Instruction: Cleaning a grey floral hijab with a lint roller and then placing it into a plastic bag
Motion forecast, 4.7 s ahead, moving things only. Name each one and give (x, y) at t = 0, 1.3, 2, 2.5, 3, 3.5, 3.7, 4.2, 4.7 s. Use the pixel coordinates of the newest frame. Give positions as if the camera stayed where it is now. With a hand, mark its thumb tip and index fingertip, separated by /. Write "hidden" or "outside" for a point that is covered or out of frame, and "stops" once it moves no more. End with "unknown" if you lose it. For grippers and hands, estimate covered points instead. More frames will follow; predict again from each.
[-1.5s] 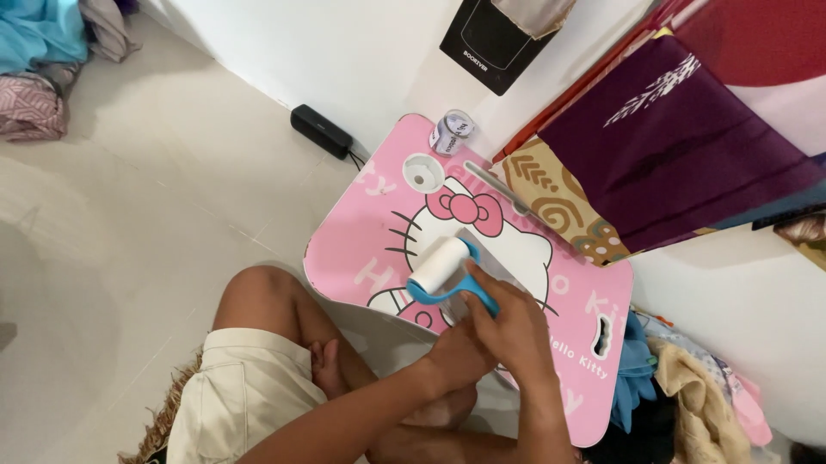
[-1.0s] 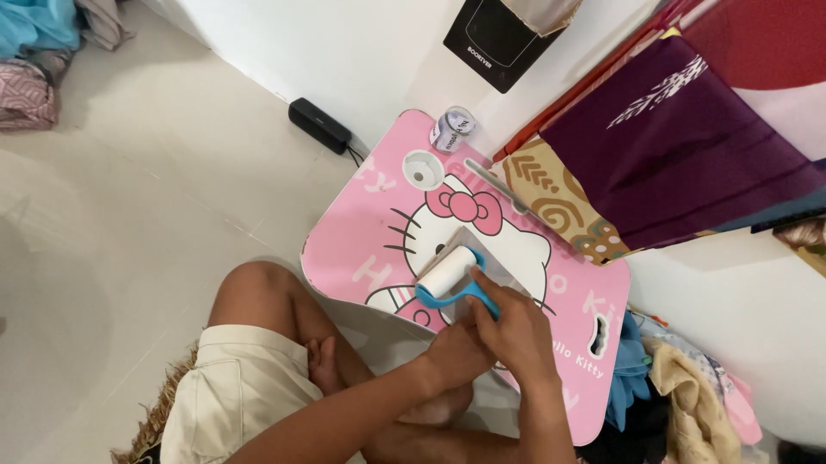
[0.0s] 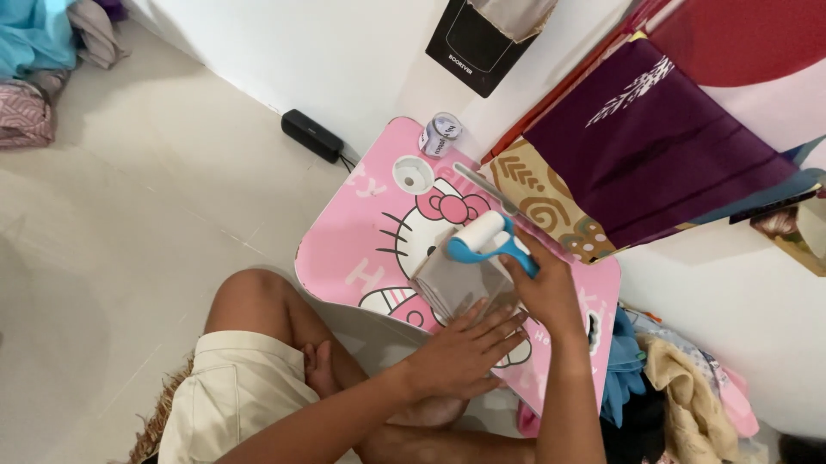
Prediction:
blue lint roller: (488, 242) (496, 328) outside outside (825, 268) stops
grey floral hijab: (465, 284) (465, 284) (465, 284) (465, 284) (468, 295) (468, 340) (475, 334) (472, 305) (480, 301)
left hand: (500, 377)/(522, 329) (455, 273)/(460, 239) (444, 272)/(460, 239) (451, 275)/(466, 241) (436, 354)/(466, 287) (425, 339)/(451, 330) (464, 301)/(474, 277) (462, 260)/(470, 239) (487, 258)/(501, 246)
right hand: (504, 258)/(514, 229) (512, 350)/(518, 314) (798, 345)/outside (809, 274)/outside (466, 364)/(497, 314) (502, 391)/(500, 365) (528, 345)/(543, 323) (521, 303)/(541, 291) (566, 363)/(577, 345)

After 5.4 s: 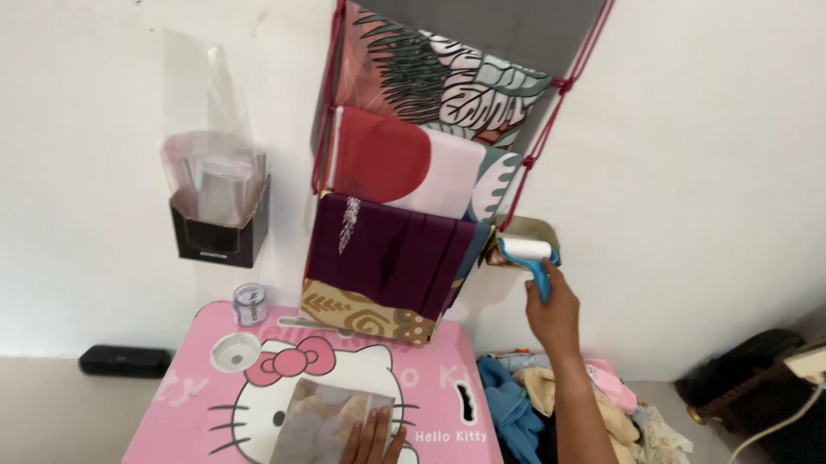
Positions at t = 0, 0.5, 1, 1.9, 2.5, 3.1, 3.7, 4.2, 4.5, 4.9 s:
blue lint roller: (530, 259) (419, 370) (312, 411) (312, 439) (316, 449) (284, 436) (304, 403) (401, 366) (346, 404) (391, 417)
left hand: (402, 447)/(403, 422) outside/(403, 430) outside/(400, 436) outside outside outside outside/(398, 435) (329, 432)/(331, 396) (316, 424)/(319, 391) (316, 426)/(316, 389)
right hand: (530, 282)/(546, 259) (446, 395)/(443, 365) (344, 418)/(323, 398) (341, 451)/(324, 431) (347, 460)/(327, 439) (320, 443)/(298, 422) (336, 411)/(315, 389) (422, 391)/(411, 371) (381, 410)/(359, 396) (422, 422)/(398, 411)

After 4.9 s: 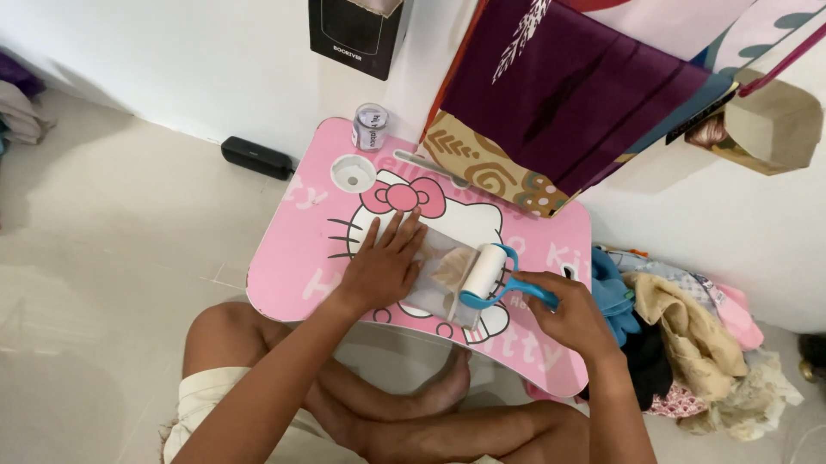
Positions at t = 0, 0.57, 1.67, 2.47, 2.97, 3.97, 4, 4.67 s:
blue lint roller: (496, 278) (479, 292) (568, 304) (760, 160) (766, 169) stops
left hand: (419, 264)/(422, 230) (414, 263)/(419, 239) (413, 266)/(421, 234) (411, 263)/(415, 233) (384, 261)/(399, 245) (350, 278)/(344, 307) (351, 278)/(344, 307) (364, 208)/(363, 203)
right hand: (531, 295)/(509, 277) (516, 309)/(492, 292) (601, 336)/(599, 310) (770, 206)/(814, 181) (536, 346)/(534, 333) (535, 325)/(528, 331) (533, 326)/(525, 334) (527, 311)/(529, 319)

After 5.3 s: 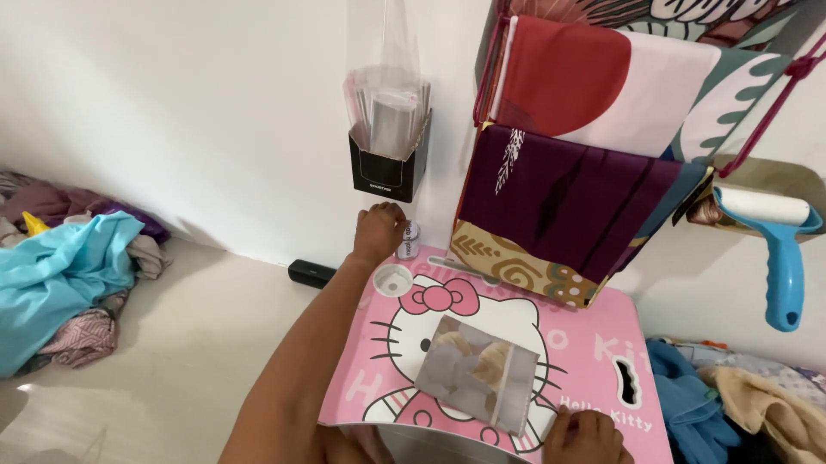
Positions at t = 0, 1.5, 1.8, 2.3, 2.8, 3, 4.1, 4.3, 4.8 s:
grey floral hijab: (478, 374) (478, 374) (475, 376) (464, 412) (462, 413) (461, 414) (473, 388) (468, 403) (460, 411)
white hijabku label: hidden (475, 346) (471, 349) (465, 386) (466, 386) (468, 386) hidden hidden hidden
left hand: (402, 221)/(401, 223) (456, 376)/(449, 355) (459, 429)/(446, 359) (411, 432)/(437, 403) (411, 439)/(433, 405) (414, 442)/(433, 400) (440, 378)/(427, 358) (438, 390)/(423, 373) (422, 409)/(397, 379)
right hand: (564, 407)/(570, 423) (558, 408)/(564, 421) (521, 413)/(526, 387) outside/(478, 404) outside/(465, 395) (467, 463)/(467, 393) (507, 387)/(522, 372) (504, 406)/(513, 391) (499, 424)/(505, 414)

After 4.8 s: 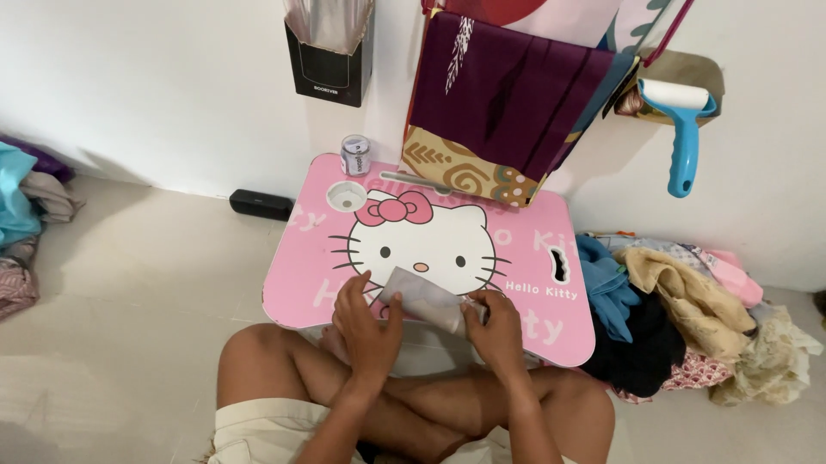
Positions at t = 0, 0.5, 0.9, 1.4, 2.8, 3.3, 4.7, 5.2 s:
grey floral hijab: (430, 302) (426, 308) (419, 314) (433, 328) hidden (479, 281) stops
clear plastic bag: hidden hidden hidden hidden outside (365, 70) (415, 263) (413, 331)
left hand: (397, 300)/(371, 278) (446, 333)/(445, 326) (422, 343)/(429, 345) (433, 351)/(436, 346) outside (339, 119)/(339, 129) (421, 297)/(410, 286) (363, 332)/(339, 329)
right hand: (465, 306)/(469, 299) (457, 330)/(463, 315) (412, 343)/(415, 284) (429, 318)/(433, 282) unknown

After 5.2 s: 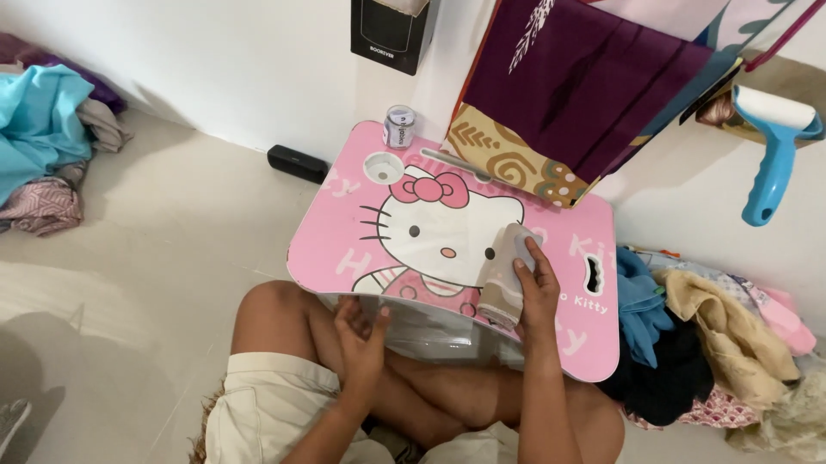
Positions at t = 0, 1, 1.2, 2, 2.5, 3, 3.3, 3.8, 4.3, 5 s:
grey floral hijab: (505, 276) (447, 400) (446, 399) (441, 384) (453, 377) (464, 374) (461, 368) (456, 365) (457, 362) (467, 349)
clear plastic bag: (432, 316) (440, 306) (440, 305) (446, 313) (455, 312) (474, 334) (465, 338) (456, 335) (466, 337) (473, 336)
left hand: (382, 309)/(358, 301) (424, 320)/(416, 332) (434, 333)/(428, 336) (437, 328)/(436, 331) (427, 333)/(457, 339) (418, 326)/(449, 325) (433, 335)/(454, 335) (434, 328)/(454, 333) (430, 315)/(454, 328) (439, 314)/(456, 316)
right hand: (518, 261)/(528, 241) (450, 385)/(464, 348) (447, 384)/(460, 346) (444, 404)/(480, 349) (463, 388)/(487, 351) (465, 392)/(514, 350) (456, 390)/(510, 338) (449, 390)/(504, 332) (448, 408)/(523, 368) (466, 394)/(536, 368)

